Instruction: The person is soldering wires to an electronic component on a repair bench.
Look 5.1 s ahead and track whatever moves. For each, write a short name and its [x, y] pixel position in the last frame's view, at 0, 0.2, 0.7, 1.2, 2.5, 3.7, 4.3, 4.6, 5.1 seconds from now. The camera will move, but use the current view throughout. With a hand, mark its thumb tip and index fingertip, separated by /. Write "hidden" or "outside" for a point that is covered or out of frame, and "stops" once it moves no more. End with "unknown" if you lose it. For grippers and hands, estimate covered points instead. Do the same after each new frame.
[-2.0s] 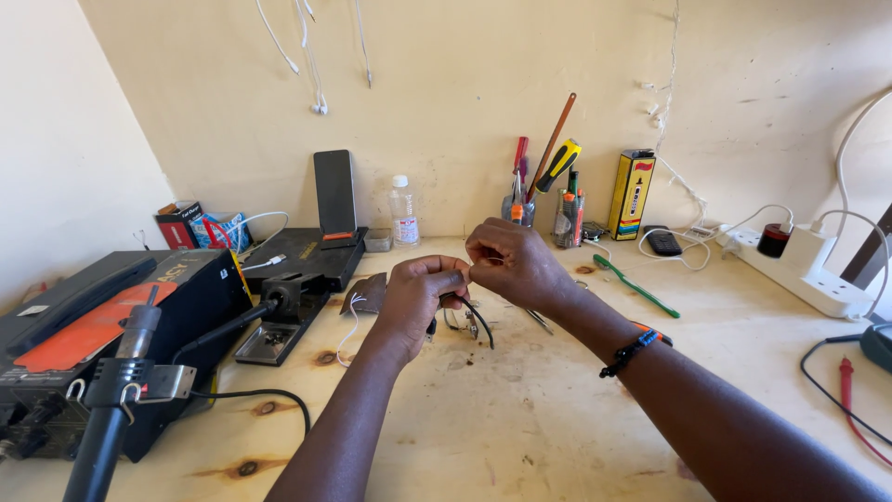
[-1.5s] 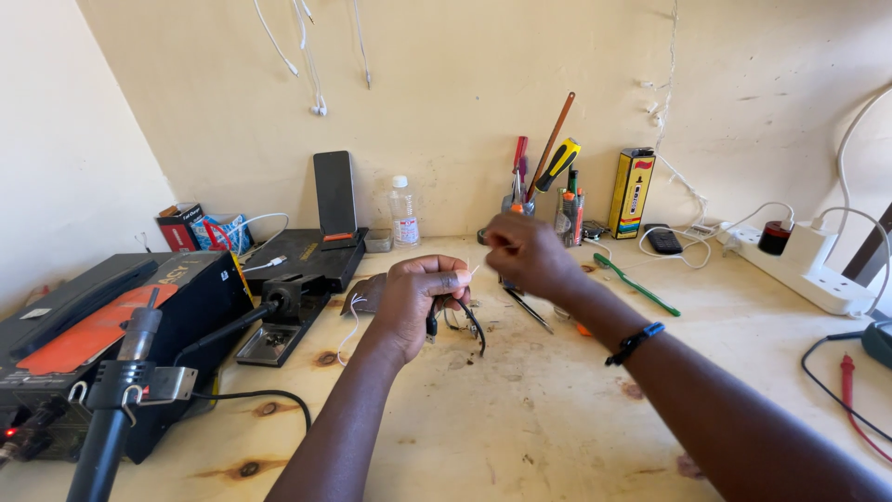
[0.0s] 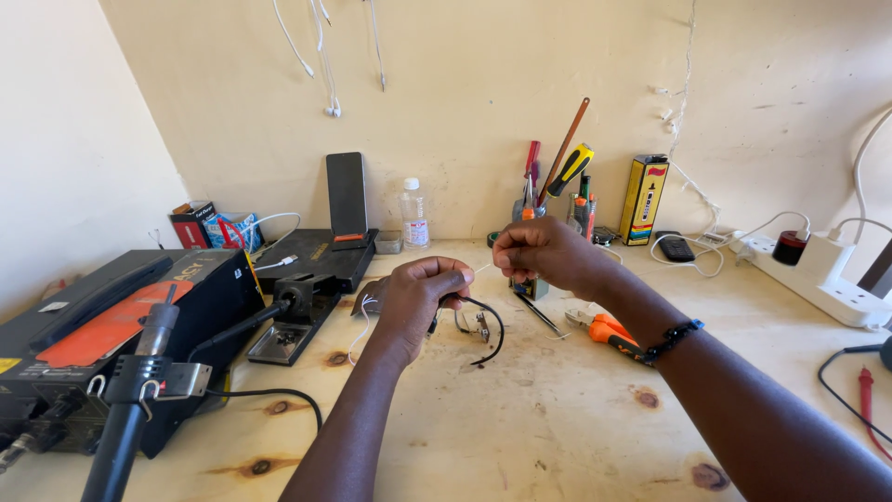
short black USB cable with stripped wires: [467, 300] [466, 297] [486, 300] [488, 300] [482, 299] [420, 297] [435, 305] [439, 319] [445, 324]
left hand: [469, 277]/[470, 274] [471, 276]/[474, 274] [476, 284]/[480, 285] [480, 297]/[482, 295] [483, 289]/[486, 284] [424, 259]/[427, 255] [454, 286]/[456, 275] [463, 292]/[464, 281] [463, 293]/[467, 290]
right hand: [500, 260]/[494, 265] [507, 260]/[502, 266] [507, 229]/[484, 210] [484, 272]/[493, 272] [482, 270]/[485, 274] [501, 290]/[494, 282] [471, 285]/[466, 278] [478, 290]/[470, 292] [483, 282]/[478, 276]

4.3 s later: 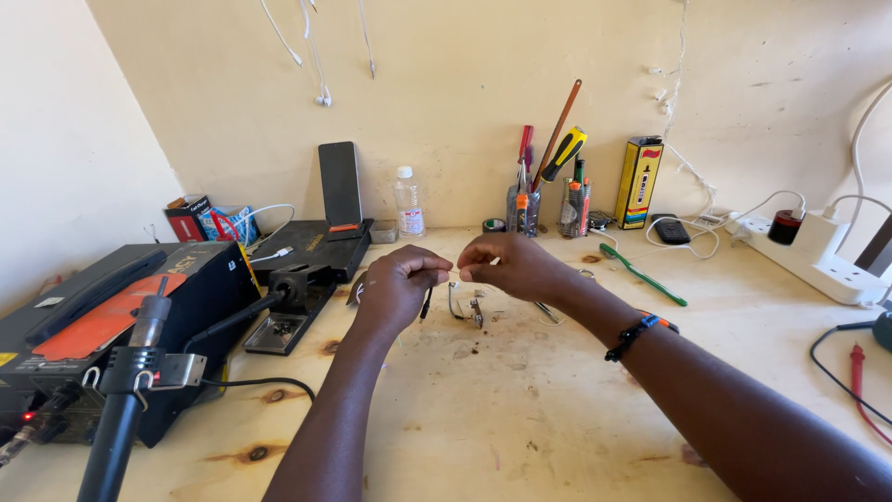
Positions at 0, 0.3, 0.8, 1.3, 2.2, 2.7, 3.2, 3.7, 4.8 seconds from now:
short black USB cable with stripped wires: [429, 293] [433, 306] [439, 311] [453, 309] [450, 308] [430, 320] [435, 311] [437, 301] [462, 296]
left hand: [447, 274]/[449, 263] [457, 279]/[457, 269] [457, 281]/[461, 277] [465, 279]/[467, 275] [466, 281]/[472, 279] [452, 277]/[457, 277] [448, 271]/[454, 273] [448, 275]/[453, 277] [467, 278]/[465, 270]
right hand: [464, 272]/[459, 265] [471, 277]/[464, 279] [476, 269]/[471, 263] [474, 267]/[478, 274] [479, 267]/[481, 278] [531, 237]/[525, 237] [479, 279]/[471, 250] [478, 255]/[478, 257] [479, 231]/[499, 257]

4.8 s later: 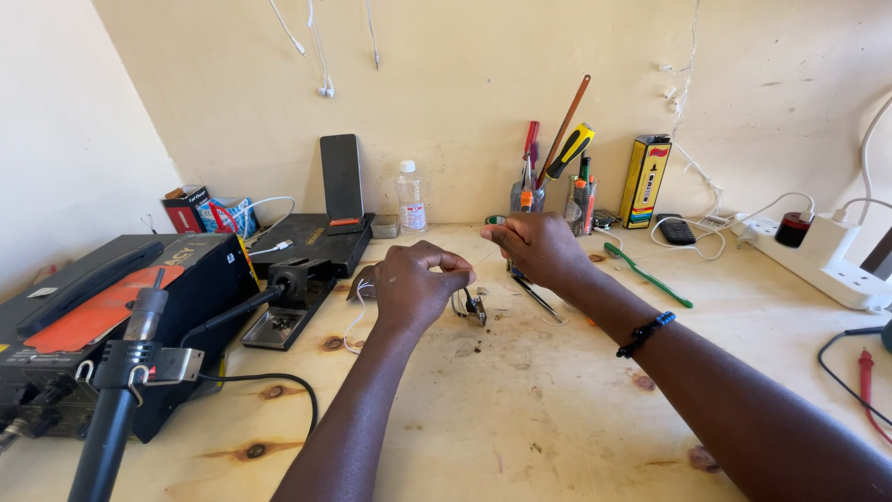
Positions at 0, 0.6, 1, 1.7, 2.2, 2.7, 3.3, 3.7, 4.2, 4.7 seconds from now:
short black USB cable with stripped wires: [466, 293] [453, 304] [455, 294] [435, 296] [436, 301] [419, 293] [414, 292] [437, 290] [448, 277] [441, 273]
left hand: [471, 275]/[469, 267] [472, 277]/[468, 269] [471, 272]/[469, 266] [481, 273]/[476, 266] [486, 275]/[480, 268] [467, 270]/[464, 265] [466, 271]/[467, 271] [465, 261]/[466, 263] [452, 260]/[456, 249] [445, 252]/[445, 244]
right hand: [484, 227]/[504, 254] [471, 222]/[498, 251] [505, 184]/[497, 211] [477, 249]/[478, 234] [477, 238]/[474, 224] [491, 221]/[480, 202] [474, 254]/[476, 254] [475, 238]/[484, 260] [467, 227]/[477, 257] [496, 175]/[483, 221]

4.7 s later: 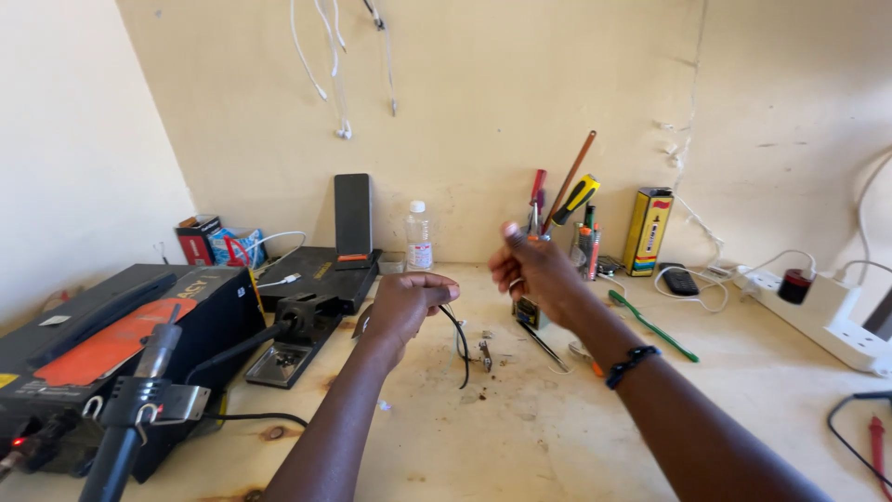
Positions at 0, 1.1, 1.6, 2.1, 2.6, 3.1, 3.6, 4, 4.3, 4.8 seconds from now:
short black USB cable with stripped wires: [449, 314] [449, 331] [450, 329] [447, 316] [444, 315] [448, 331] [441, 324] stops
right hand: [506, 222]/[493, 265] [468, 267]/[473, 283] [463, 258]/[490, 293] [463, 257]/[494, 296] [478, 292]/[470, 243] [466, 274]/[474, 277] [482, 243]/[503, 285] [482, 282]/[475, 251] [476, 274]/[476, 270] [473, 252]/[489, 275]

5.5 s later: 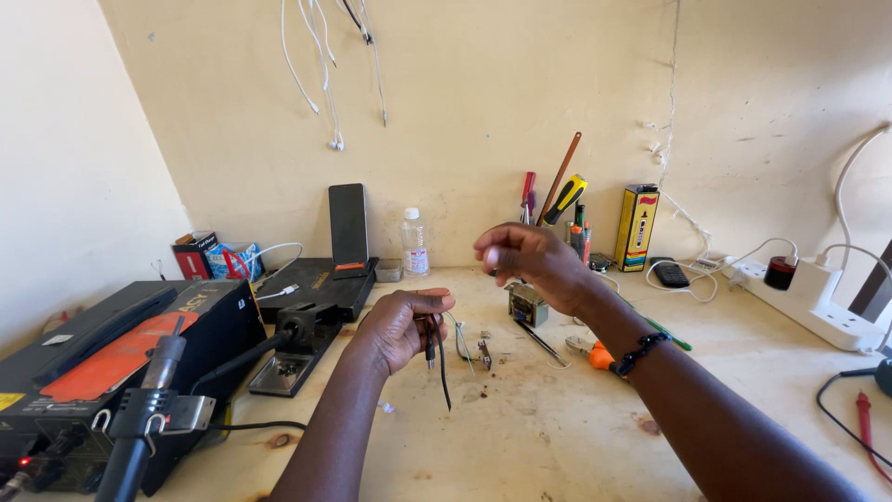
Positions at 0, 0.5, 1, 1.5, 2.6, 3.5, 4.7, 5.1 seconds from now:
short black USB cable with stripped wires: [438, 333] [435, 337] [428, 337] [424, 340] [459, 341] [470, 374] [468, 376] [475, 377]
left hand: [453, 303]/[449, 295] [455, 304]/[453, 295] [441, 306]/[440, 300] [438, 311]/[434, 296] [423, 342]/[421, 324] [442, 380]/[454, 354] [446, 386]/[456, 358] [476, 398]/[478, 383]
right hand: [483, 256]/[478, 246] [473, 275]/[477, 274] [453, 293]/[450, 268] [492, 256]/[491, 257] [478, 342]/[473, 343] [486, 367]/[469, 370] [484, 392]/[470, 367] [485, 393]/[480, 381]

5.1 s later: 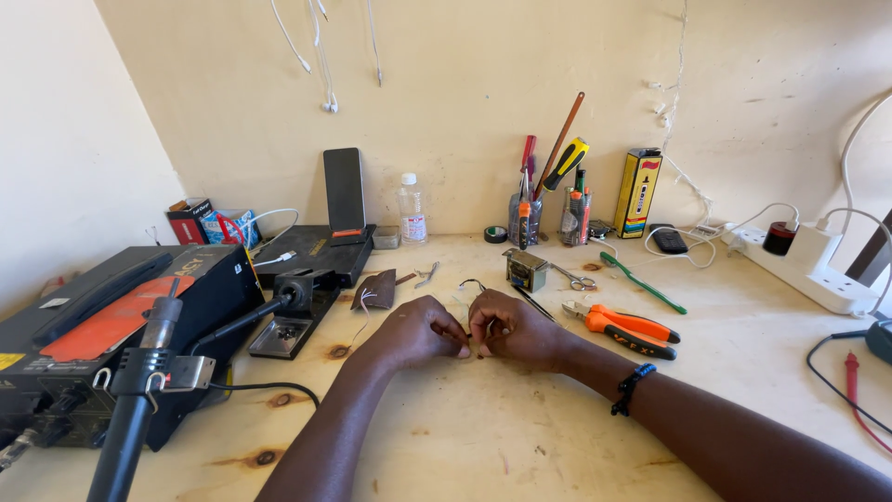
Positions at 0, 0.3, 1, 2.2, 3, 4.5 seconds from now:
short black USB cable with stripped wires: [470, 336] [464, 336] [452, 336] [458, 332] [465, 330] [469, 328]
left hand: [470, 356]/[472, 342] [456, 337]/[460, 335] [450, 329]/[460, 326] [450, 335]/[453, 330] [456, 307]/[457, 301] [357, 287]/[364, 289]
right hand: [479, 351]/[474, 341] [480, 349]/[472, 334] [465, 355]/[460, 343] [470, 328]/[467, 333] [498, 260]/[482, 293] [553, 224]/[549, 216]

